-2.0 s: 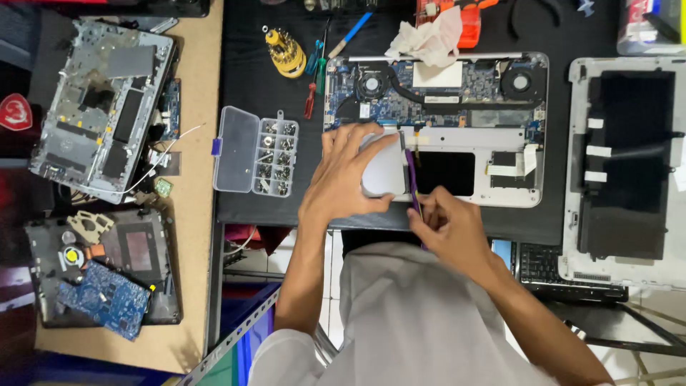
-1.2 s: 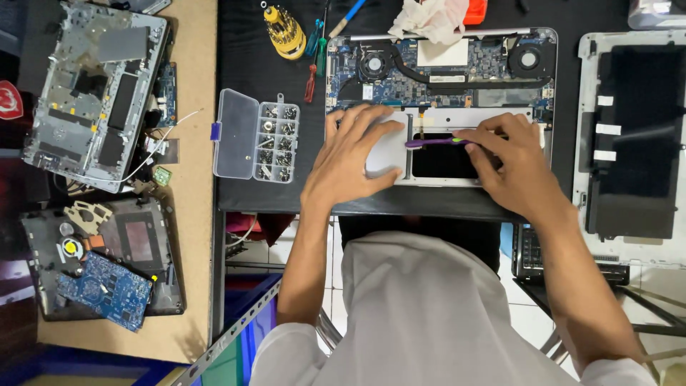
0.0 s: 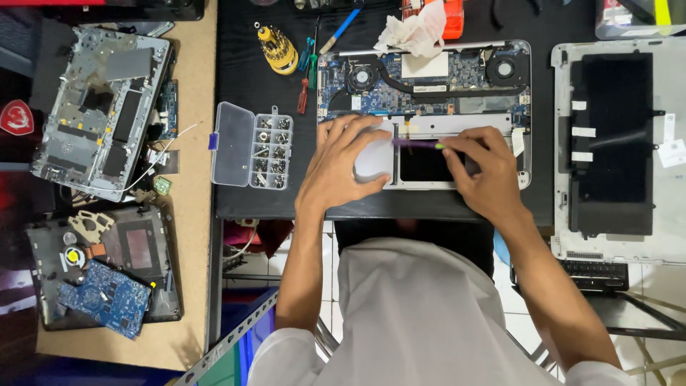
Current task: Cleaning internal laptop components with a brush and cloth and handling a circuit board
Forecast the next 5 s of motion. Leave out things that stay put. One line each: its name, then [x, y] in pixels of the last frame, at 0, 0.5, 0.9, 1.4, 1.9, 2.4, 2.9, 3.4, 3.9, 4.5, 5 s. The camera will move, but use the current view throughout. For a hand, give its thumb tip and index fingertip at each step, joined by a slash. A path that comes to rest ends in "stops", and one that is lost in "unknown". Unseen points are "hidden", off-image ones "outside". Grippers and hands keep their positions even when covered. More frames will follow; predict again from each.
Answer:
left hand: [388, 182]/[391, 139] [386, 185]/[390, 139] [388, 181]/[390, 137] [387, 178]/[389, 135] [387, 178]/[387, 129] [387, 178]/[389, 130] [387, 178]/[389, 130] [387, 178]/[389, 130] [388, 179]/[387, 118] stops
right hand: [448, 148]/[442, 141] [449, 152]/[442, 146] [442, 160]/[440, 155] [444, 151]/[437, 148] [447, 140]/[441, 133] [446, 143]/[440, 137] [444, 149]/[436, 147] [445, 147]/[436, 145] [447, 135]/[438, 131] [444, 146]/[437, 142] [446, 133]/[438, 128]

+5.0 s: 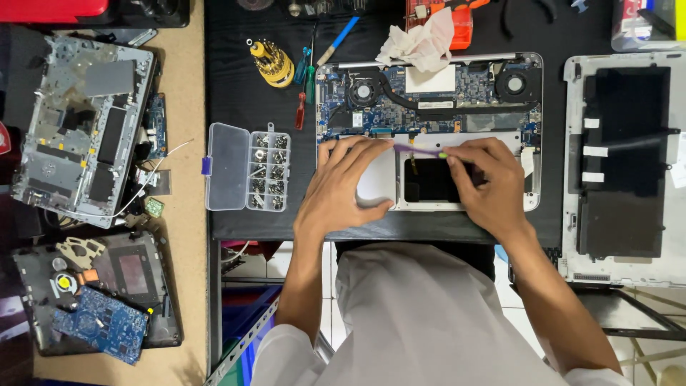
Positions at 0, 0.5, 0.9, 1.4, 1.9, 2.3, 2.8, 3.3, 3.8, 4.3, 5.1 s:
purple toothbrush: [438, 154] [439, 154] [437, 180] [439, 159] [441, 152] [438, 168] [438, 175] [438, 164] [441, 161] [436, 188] [448, 164]
left hand: [393, 205]/[392, 145] [393, 205]/[392, 146] [394, 205]/[393, 145] [393, 205]/[394, 146] [393, 205]/[394, 147] [393, 206]/[394, 146] [394, 208]/[393, 149] [398, 216]/[393, 150] [397, 221]/[394, 153] [394, 221]/[394, 153] [404, 208]/[384, 140]
right hand: [454, 154]/[445, 150] [453, 155]/[446, 149] [446, 173]/[440, 172] [453, 159]/[447, 156] [457, 155]/[448, 151] [449, 163]/[443, 159] [447, 170]/[442, 166] [452, 163]/[446, 160] [457, 162]/[449, 158] [448, 181]/[443, 183] [462, 163]/[458, 153]

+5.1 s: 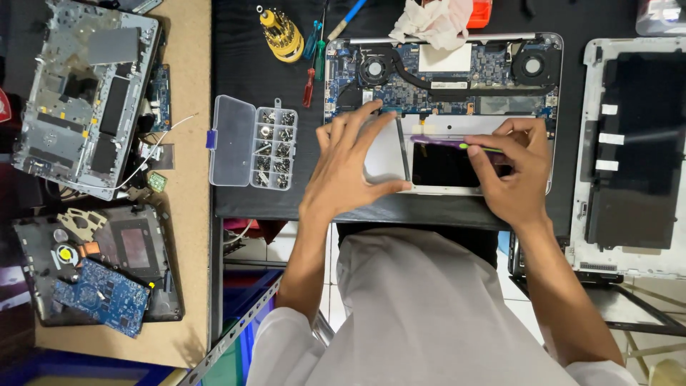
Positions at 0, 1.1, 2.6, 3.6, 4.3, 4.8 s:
purple toothbrush: [459, 145] [458, 156] [441, 172] [434, 181] [428, 173] [471, 176]
left hand: [412, 188]/[394, 117] [400, 172]/[373, 141] [402, 167]/[377, 141] [405, 165]/[378, 142] [405, 162]/[377, 139] [410, 163]/[375, 133]
right hand: [474, 144]/[470, 133] [471, 159]/[467, 151] [447, 185]/[446, 169] [437, 197]/[436, 188] [433, 185]/[430, 181] [475, 191]/[479, 173]

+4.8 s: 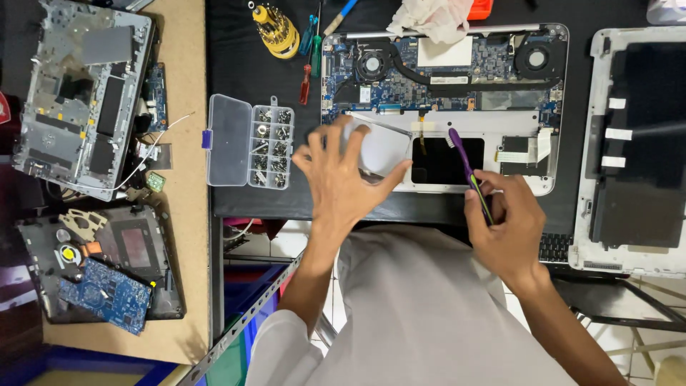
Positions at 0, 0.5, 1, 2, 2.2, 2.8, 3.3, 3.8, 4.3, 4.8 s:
purple toothbrush: [469, 175] [465, 177] [461, 185] [464, 183] [459, 179] [450, 155] [448, 155] [449, 161] [444, 167] [445, 170]
silver touchpad with green circuit board: [379, 147] [384, 157] [383, 157] [391, 146] [389, 133] [384, 139] [382, 142] stops
left hand: [405, 163]/[369, 133] [362, 181]/[397, 137] [366, 186]/[399, 139] [390, 183]/[402, 113] [397, 167]/[401, 88] [402, 159]/[389, 110] [397, 147]/[381, 114] [392, 143]/[383, 121] [390, 141]/[381, 124] [392, 154]/[385, 130]
right hand: [474, 191]/[477, 172] [471, 192]/[472, 172] [467, 196]/[468, 180] [470, 194]/[471, 177] [468, 189]/[468, 173] [460, 166]/[457, 151] [456, 169]/[454, 155] [459, 170]/[456, 161] [455, 177]/[450, 169] [454, 177]/[450, 169]

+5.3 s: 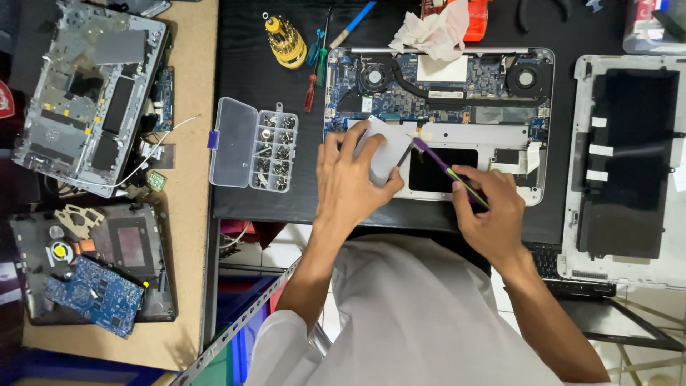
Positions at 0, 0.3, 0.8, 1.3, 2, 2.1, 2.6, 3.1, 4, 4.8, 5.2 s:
purple toothbrush: [448, 170] [441, 177] [449, 174] [442, 177] [449, 177] [451, 175] [439, 179] [435, 176] [423, 184] [425, 179] [449, 147]
left hand: [392, 172]/[383, 142] [397, 169]/[387, 143] [397, 169]/[387, 143] [396, 170]/[387, 144] [360, 195]/[397, 139] [351, 173]/[398, 136] [358, 198]/[399, 137] stops
right hand: [457, 181]/[454, 169] [448, 188]/[443, 175] [457, 184]/[448, 171] [451, 188]/[443, 176] [464, 183]/[454, 179] [469, 180]/[456, 173] [473, 178]/[444, 176] [472, 179]/[435, 172] [453, 186]/[424, 180] [461, 177]/[427, 173] [473, 149]/[451, 141]

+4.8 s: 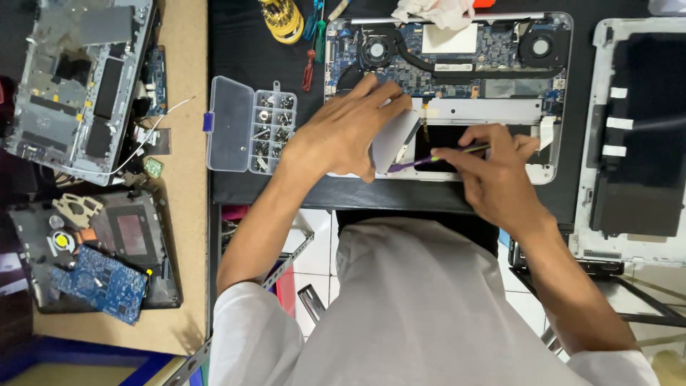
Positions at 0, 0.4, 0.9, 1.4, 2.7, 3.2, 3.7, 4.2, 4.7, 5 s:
purple toothbrush: [433, 159] [459, 124] [461, 123] [456, 140] [458, 136] [481, 130] [482, 141] [488, 140] [522, 135] [518, 147]
silver touchpad with green circuit board: [391, 137] [392, 139] [391, 140] [387, 139] [384, 140] [395, 133] [392, 122] [387, 118] [355, 109] [343, 104]
left hand: [365, 184]/[402, 114] [365, 183]/[402, 111] [364, 183]/[399, 111] [356, 166]/[397, 116] [365, 169]/[393, 111] [403, 157]/[398, 108] [396, 148]/[401, 128] [393, 138]/[414, 130] [339, 107]/[345, 101] [315, 103]/[312, 103]
right hand: [472, 156]/[436, 152] [485, 125]/[461, 117] [487, 127]/[463, 119] [485, 145]/[459, 139] [474, 144]/[463, 133] [496, 143]/[489, 129] [495, 150]/[490, 137] [502, 151]/[496, 137] [532, 151]/[512, 134] [501, 161]/[487, 148]

